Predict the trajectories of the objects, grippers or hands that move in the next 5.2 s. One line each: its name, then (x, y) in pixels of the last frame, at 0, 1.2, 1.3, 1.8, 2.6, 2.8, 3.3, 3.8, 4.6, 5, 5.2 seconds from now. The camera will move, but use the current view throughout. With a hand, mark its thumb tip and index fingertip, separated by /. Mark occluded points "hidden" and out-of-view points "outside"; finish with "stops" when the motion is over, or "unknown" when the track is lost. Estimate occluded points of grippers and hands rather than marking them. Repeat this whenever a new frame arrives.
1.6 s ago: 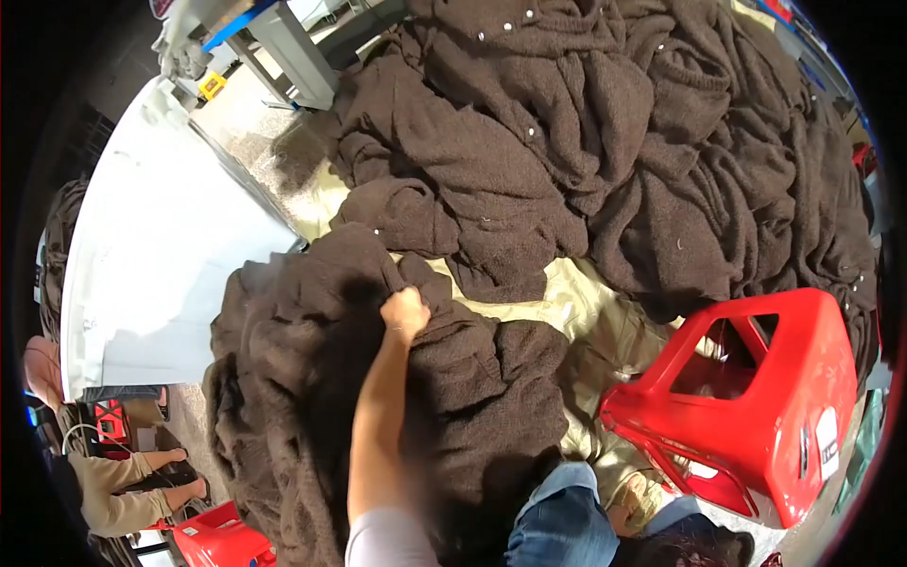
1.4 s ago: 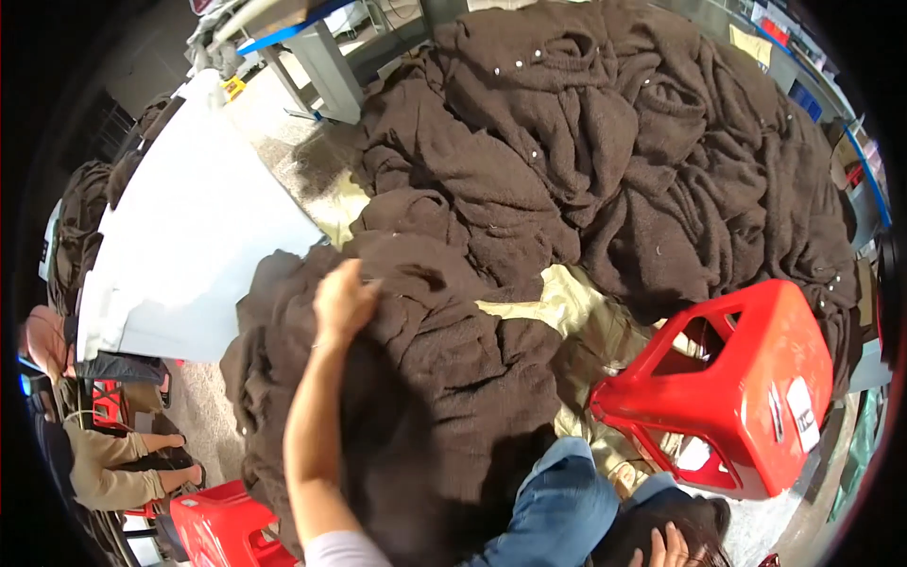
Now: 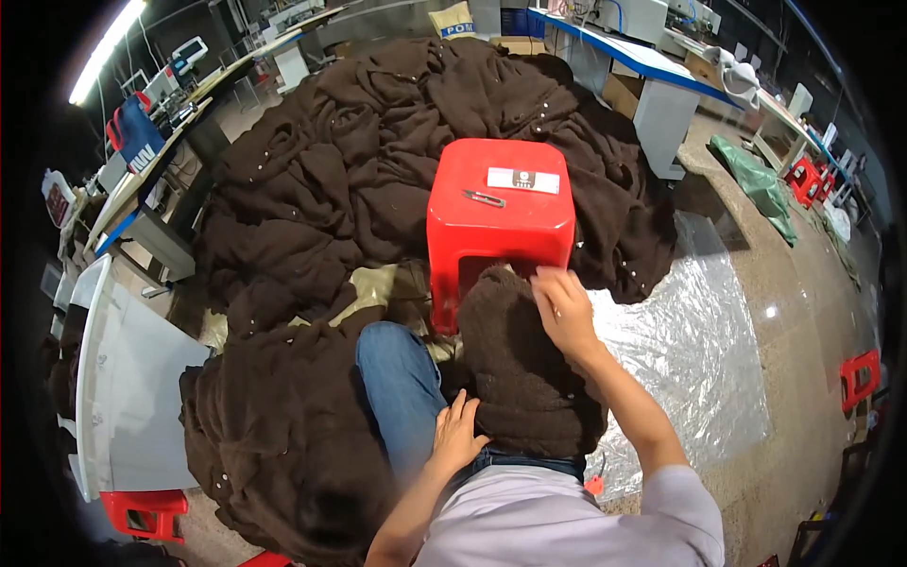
brown knit cardigan with buttons: (527, 371) (489, 385) (491, 379) (489, 373) (469, 368) (473, 362) stops
small black thread snips: (485, 198) (594, 400) (588, 411) (559, 395) (502, 411) (477, 438) (475, 440) (509, 378) (523, 377) stops
left hand: (486, 438)/(476, 400) (394, 419)/(379, 404) (379, 417)/(359, 403) (387, 379)/(392, 363) (399, 407)/(384, 397) (425, 404)/(394, 383) (414, 402)/(397, 386) (398, 407)/(383, 391) stops
right hand: (537, 292)/(536, 281) (583, 383)/(583, 386) (578, 395)/(579, 392) (561, 405)/(558, 385) (485, 408)/(482, 403) (468, 438)/(463, 432) (469, 443)/(466, 435) (496, 373)/(492, 393) (524, 361)/(506, 397) (521, 362)/(509, 381) (522, 361)/(509, 385)

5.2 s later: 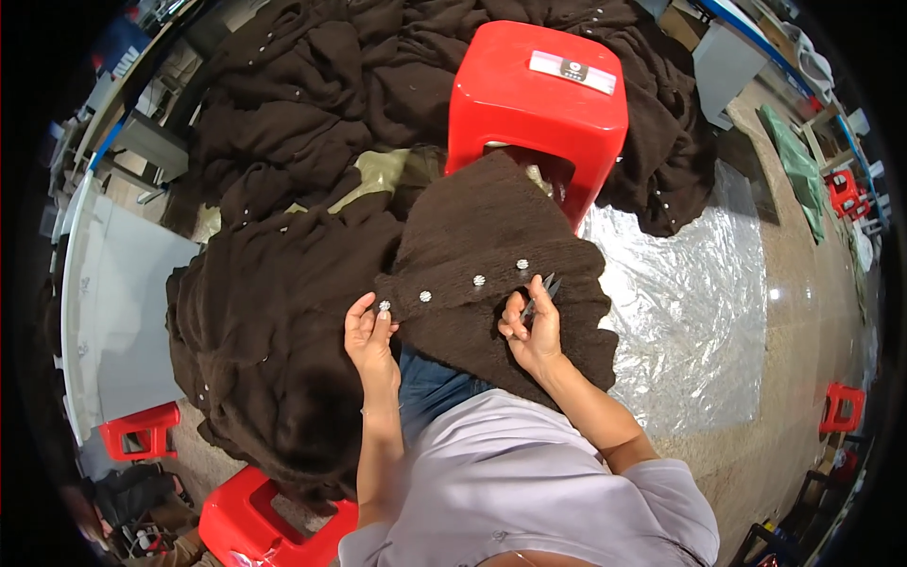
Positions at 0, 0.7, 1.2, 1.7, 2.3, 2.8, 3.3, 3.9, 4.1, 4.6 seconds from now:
brown knit cardigan with buttons: (496, 266) (493, 264) (497, 257) (498, 258) (499, 260) (499, 259) (504, 256) stops
small black thread snips: (541, 295) (523, 289) (525, 288) (521, 290) (483, 307) (533, 300) (556, 283) (550, 287) (548, 286) (511, 296)
left hand: (386, 312)/(372, 296) (388, 313)/(373, 298) (477, 295)/(471, 282) (469, 288)/(471, 289) (467, 295)/(469, 293) (459, 292)/(461, 291) (465, 293)/(466, 287) (506, 272)/(507, 267) (497, 268)/(498, 268) (493, 275)/(496, 276)
right hand: (545, 274)/(526, 299) (501, 279)/(502, 302) (503, 281)/(507, 307) (513, 282)/(502, 311) (491, 292)/(485, 326) (521, 296)/(507, 316) (533, 272)/(543, 300) (528, 279)/(536, 301) (538, 278)/(528, 302) (523, 282)/(509, 317)

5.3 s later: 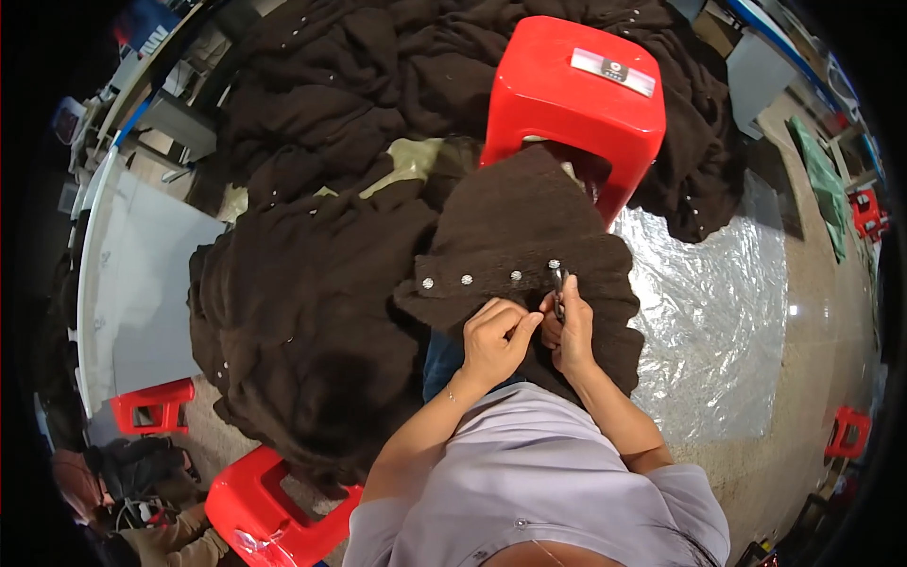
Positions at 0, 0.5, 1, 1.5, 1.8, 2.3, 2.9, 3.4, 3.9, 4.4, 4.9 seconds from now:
small black thread snips: (558, 289) (520, 285) (514, 276) (517, 275) (517, 275) (470, 301) (467, 297) (494, 287) (492, 294) (460, 308) (450, 305)
left hand: (531, 310)/(525, 318) (444, 293)/(443, 285) (458, 289)/(453, 286) (459, 289)/(458, 289) (453, 291)/(454, 291) (449, 293)/(450, 291) (449, 295)/(450, 293) (399, 293)/(402, 294) (426, 289)/(418, 274) (421, 291)/(422, 289) (430, 303)/(430, 299)
right hand: (572, 277)/(549, 309) (498, 283)/(512, 311) (496, 270)/(517, 311) (500, 272)/(517, 308) (500, 269)/(510, 308) (478, 291)/(478, 330) (472, 293)/(474, 324) (494, 284)/(491, 323) (485, 291)/(477, 327) (473, 290)/(463, 329) (452, 300)/(455, 332)

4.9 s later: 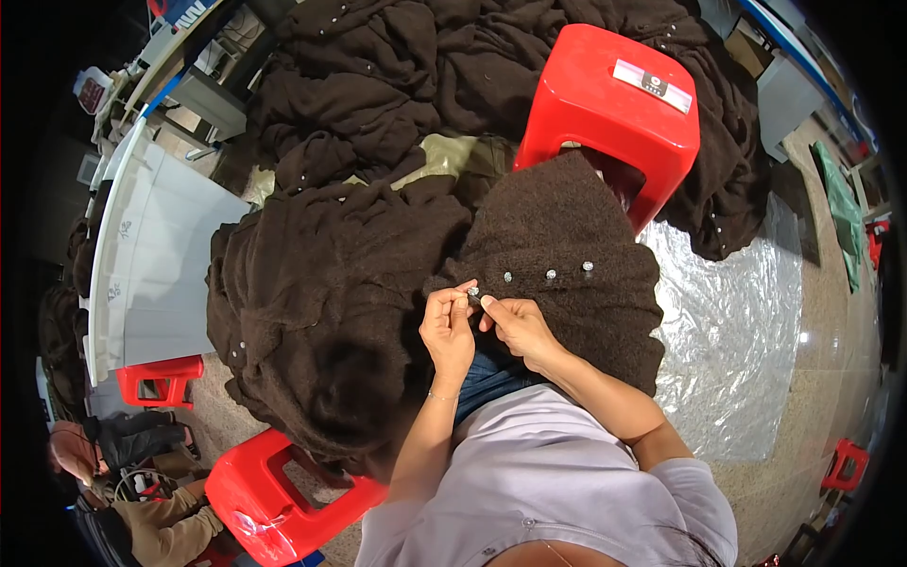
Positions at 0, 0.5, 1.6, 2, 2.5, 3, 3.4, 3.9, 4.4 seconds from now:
brown knit cardigan with buttons: (564, 261) (563, 262) (563, 261) (562, 262) (562, 261) (562, 262) (562, 263) (565, 264) (546, 260)
small black thread snips: (483, 301) (483, 301) (484, 307) (484, 316) (485, 309) (484, 312) (489, 315) (486, 310) (522, 306)
left hand: (463, 297)/(464, 294) (462, 300)/(464, 297) (463, 300)/(465, 298) (460, 304)/(464, 300) (463, 306)/(465, 303) (460, 307)/(463, 303) (458, 306)/(461, 302) (466, 310)/(469, 308) (407, 285)/(398, 275)
right hand: (486, 297)/(486, 329) (486, 297)/(486, 330) (491, 297)/(493, 330) (489, 303)/(493, 338) (492, 298)/(492, 332) (491, 302)/(493, 336) (494, 301)/(496, 336) (493, 299)/(495, 333) (505, 306)/(505, 337)

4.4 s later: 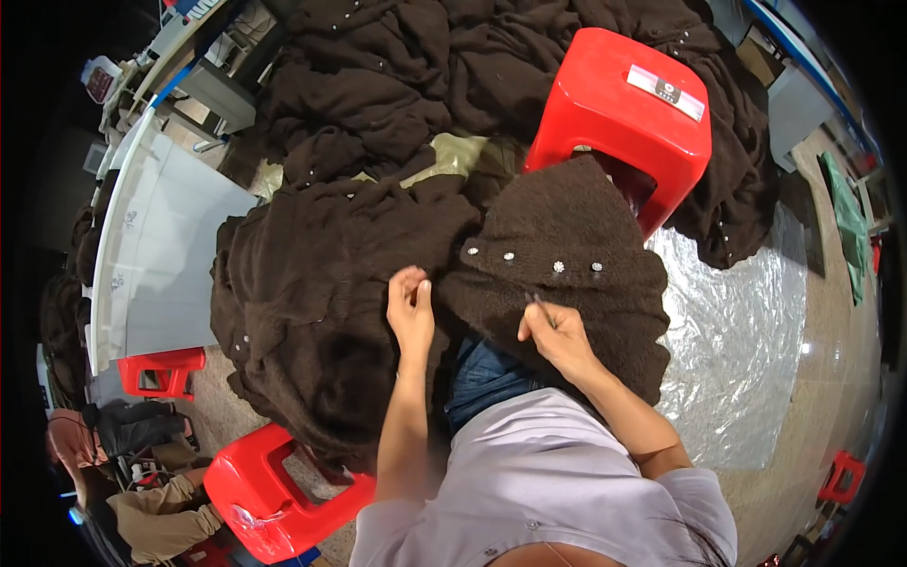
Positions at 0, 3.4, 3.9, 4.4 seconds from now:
brown knit cardigan with buttons: (567, 262) (845, 404) (779, 411) (830, 393)
left hand: (423, 281)/(415, 270) (794, 401)/(817, 347) (762, 255)/(762, 261) (861, 241)/(873, 257)

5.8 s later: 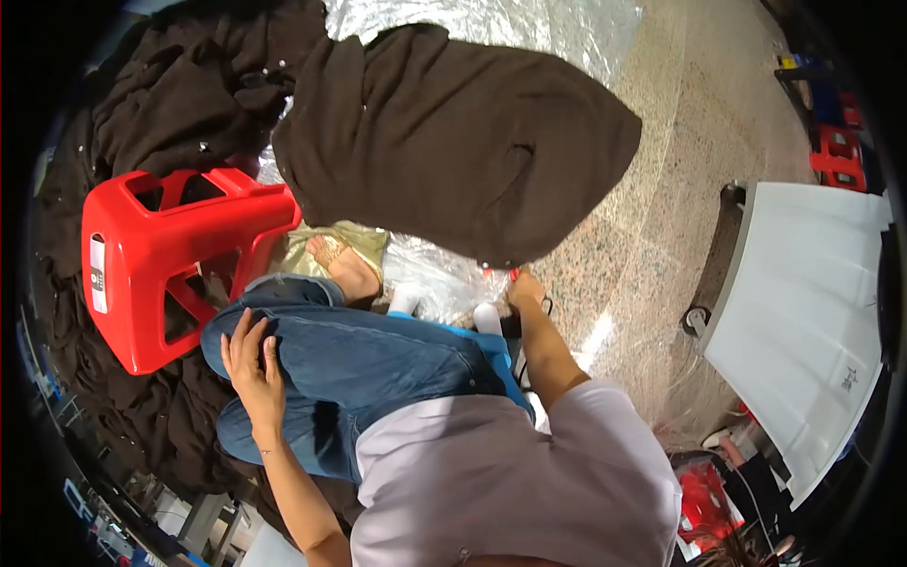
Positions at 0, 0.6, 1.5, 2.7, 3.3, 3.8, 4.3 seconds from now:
brown knit cardigan with buttons: hidden hidden hidden (300, 517) (311, 518) (293, 548) (284, 544)
red air blow gun: (514, 275) (506, 283) (510, 306) hidden hidden hidden hidden
left hand: (268, 337)/(262, 321) (270, 334)/(269, 323) (269, 337)/(269, 328) (317, 427)/(280, 439) (317, 538)/(341, 546) (251, 518)/(249, 516) (242, 530)/(240, 530)
right hand: (512, 282)/(523, 276) (517, 310)/(523, 304) (531, 315)/(533, 315) (313, 276)/(321, 279) (255, 387)/(260, 382) (240, 430)/(233, 427) (259, 503)/(252, 514)

